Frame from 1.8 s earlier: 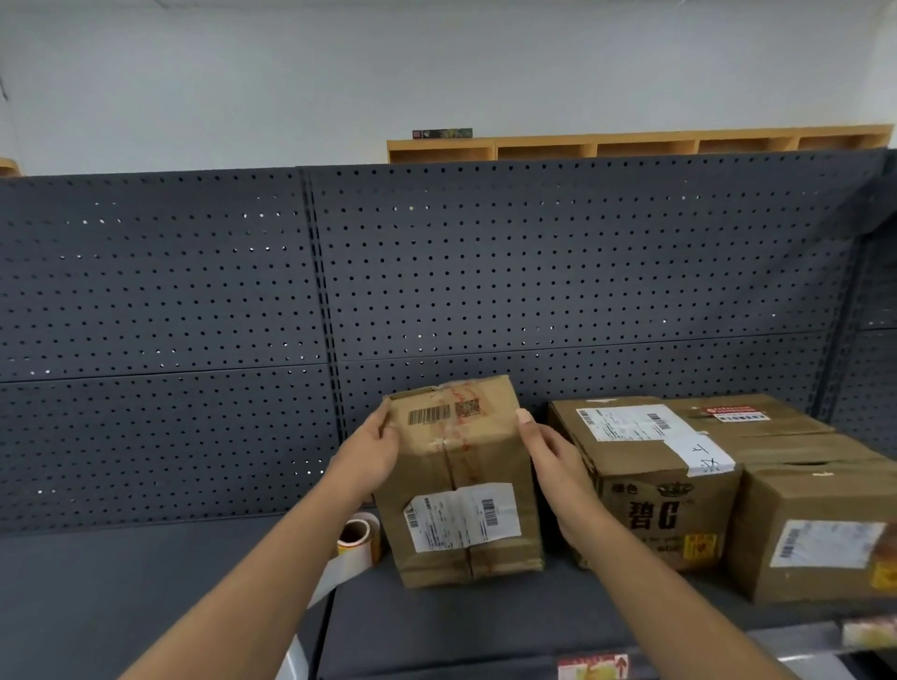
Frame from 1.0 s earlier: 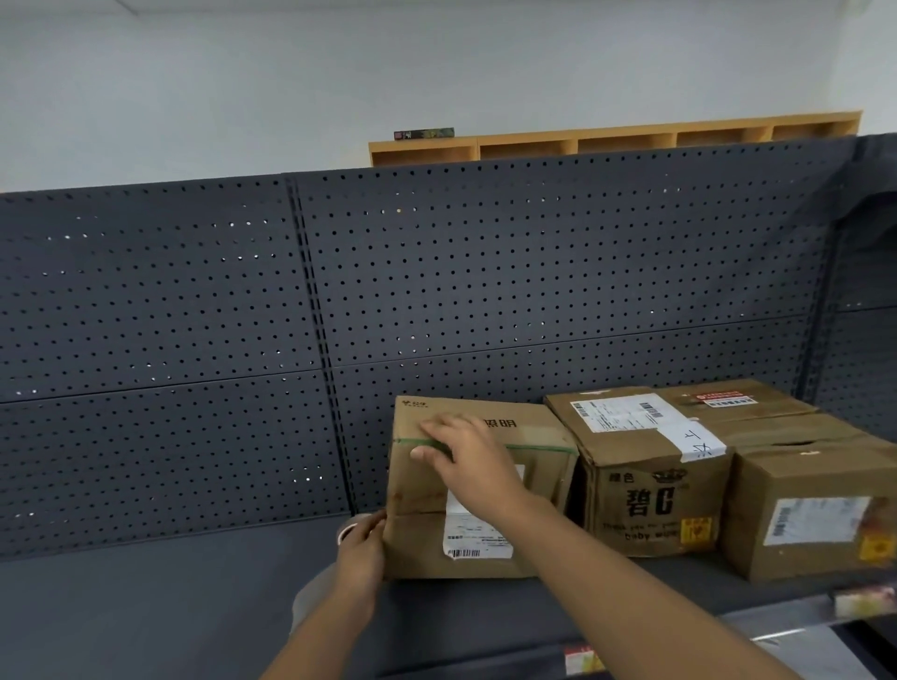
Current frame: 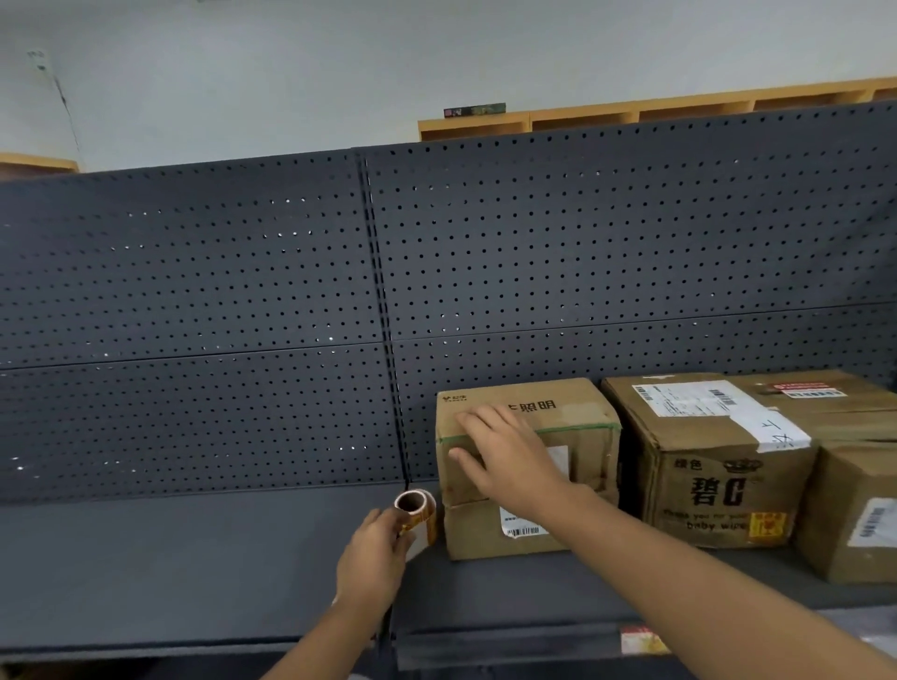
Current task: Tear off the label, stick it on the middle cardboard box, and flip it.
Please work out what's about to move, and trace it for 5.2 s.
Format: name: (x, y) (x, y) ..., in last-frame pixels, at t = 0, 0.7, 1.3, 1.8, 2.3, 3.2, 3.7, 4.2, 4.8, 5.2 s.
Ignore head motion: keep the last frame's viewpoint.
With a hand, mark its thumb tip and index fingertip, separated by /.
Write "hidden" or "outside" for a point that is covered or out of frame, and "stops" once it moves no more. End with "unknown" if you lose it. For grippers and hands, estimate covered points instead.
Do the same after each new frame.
yellow and red fragile sticker: hidden hidden hidden hidden hidden hidden hidden (420, 535) (427, 493) (416, 504)
left hand: (406, 529)/(406, 519) (417, 529)/(412, 522) (406, 531)/(410, 534) (392, 541)/(400, 555) (395, 542)/(405, 551) (394, 541)/(402, 532) (389, 546)/(417, 512) (378, 541)/(387, 518) (421, 500)/(426, 504) (400, 503)/(405, 508)
right hand: (454, 446)/(455, 417) (427, 491)/(426, 492) (421, 534)/(420, 547) (408, 532)/(403, 542) (407, 534)/(402, 546) (413, 537)/(409, 549) (411, 531)/(418, 544) (432, 535)/(432, 547) (426, 520)/(430, 516) (441, 500)/(438, 502)

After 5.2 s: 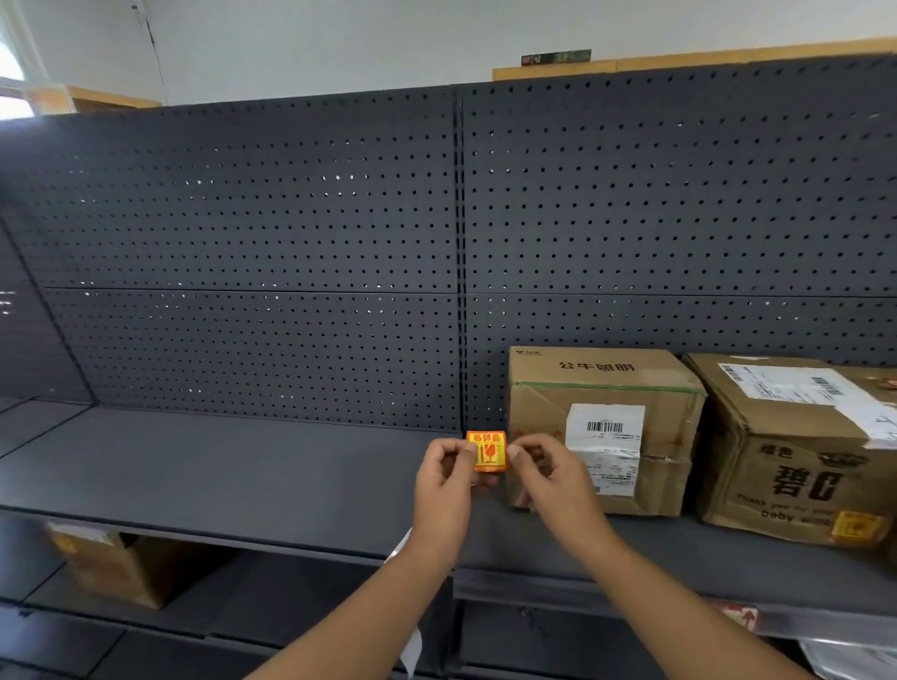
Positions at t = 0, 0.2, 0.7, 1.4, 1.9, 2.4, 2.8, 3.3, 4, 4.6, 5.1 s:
yellow and red fragile sticker: (486, 451) (500, 451) (613, 417) (715, 353) (714, 373) (703, 379) stops
left hand: (470, 448)/(474, 454) (482, 447)/(484, 453) (569, 409)/(568, 416) (651, 355)/(645, 371) (648, 374)/(644, 387) (647, 377)/(618, 368) (645, 370)/(623, 376) (646, 365)/(626, 374) (658, 372)/(632, 375) stops
right hand: (512, 451)/(508, 452) (517, 450)/(514, 456) (603, 415)/(606, 426) (688, 356)/(697, 377) (687, 378)/(697, 389) (660, 385)/(689, 369) (678, 389)/(684, 385) (675, 364)/(686, 366) (695, 391)/(691, 375) (678, 382)/(684, 378) (674, 378)/(683, 378)

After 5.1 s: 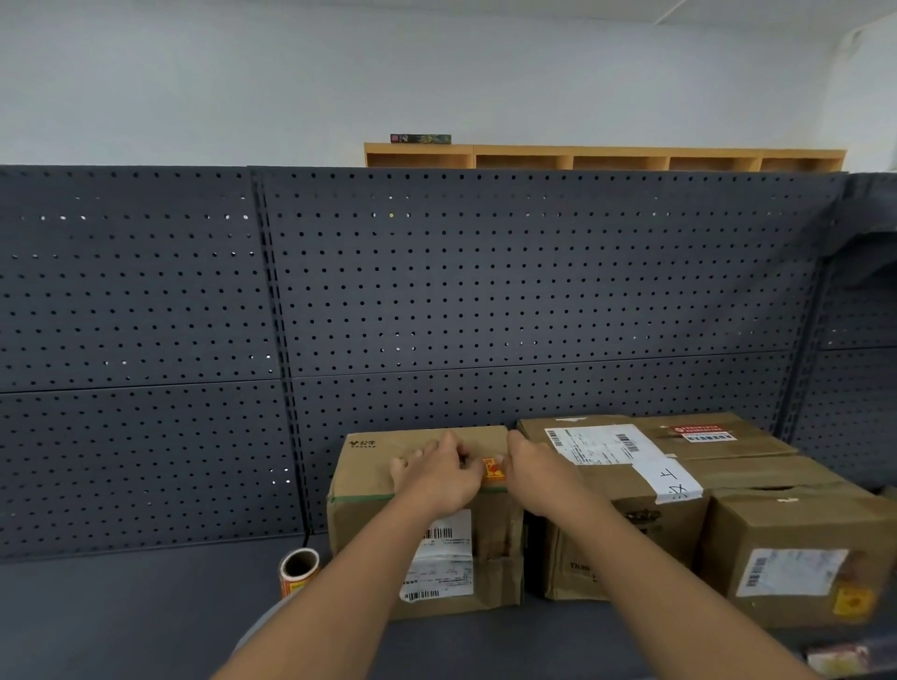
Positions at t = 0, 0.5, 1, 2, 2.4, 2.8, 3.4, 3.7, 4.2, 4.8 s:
cardboard box with 公牛照明 print: (428, 520) (428, 520) (428, 520) (429, 523) (427, 510) (419, 541) (418, 558) stops
yellow and red fragile sticker: (493, 468) (493, 468) (493, 468) (494, 494) (490, 516) (481, 608) (475, 658) (472, 662) (477, 633) (472, 626)
left hand: (477, 453)/(465, 450) (458, 449)/(459, 448) (379, 443)/(349, 435) (365, 459)/(336, 477) (355, 455)/(350, 470) (351, 560)/(336, 505) (348, 604)/(320, 535) (313, 529)/(308, 513) (332, 515)/(340, 516) (340, 516)/(343, 499)
right hand: (497, 454)/(508, 451) (515, 444)/(519, 460) (511, 430)/(518, 452) (505, 450)/(521, 460) (513, 458)/(523, 473) (512, 545)/(526, 488) (505, 579)/(510, 534) (508, 522)/(514, 504) (493, 503)/(506, 490) (485, 500)/(494, 494)

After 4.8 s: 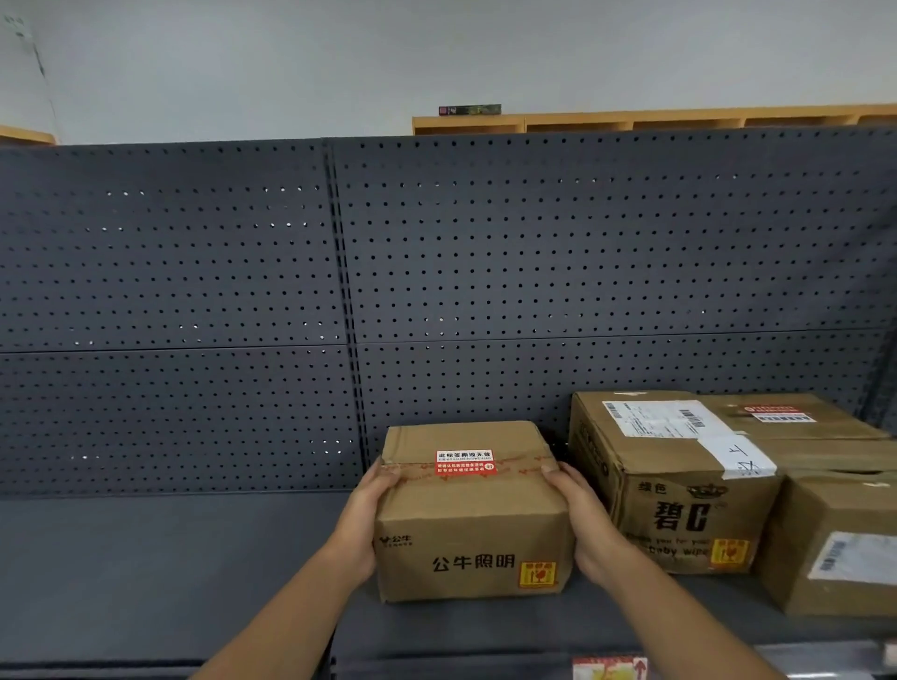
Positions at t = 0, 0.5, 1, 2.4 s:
cardboard box with 公牛照明 print: (472, 512) (473, 504) (497, 463) (690, 394)
yellow and red fragile sticker: (537, 575) (541, 572) (582, 529) (797, 432)
left hand: (405, 472)/(406, 457) (397, 460)/(405, 446) (414, 410)/(420, 410) (625, 337)/(628, 333)
right hand: (543, 466)/(549, 462) (547, 457)/(540, 456) (583, 394)/(579, 401) (784, 320)/(769, 335)

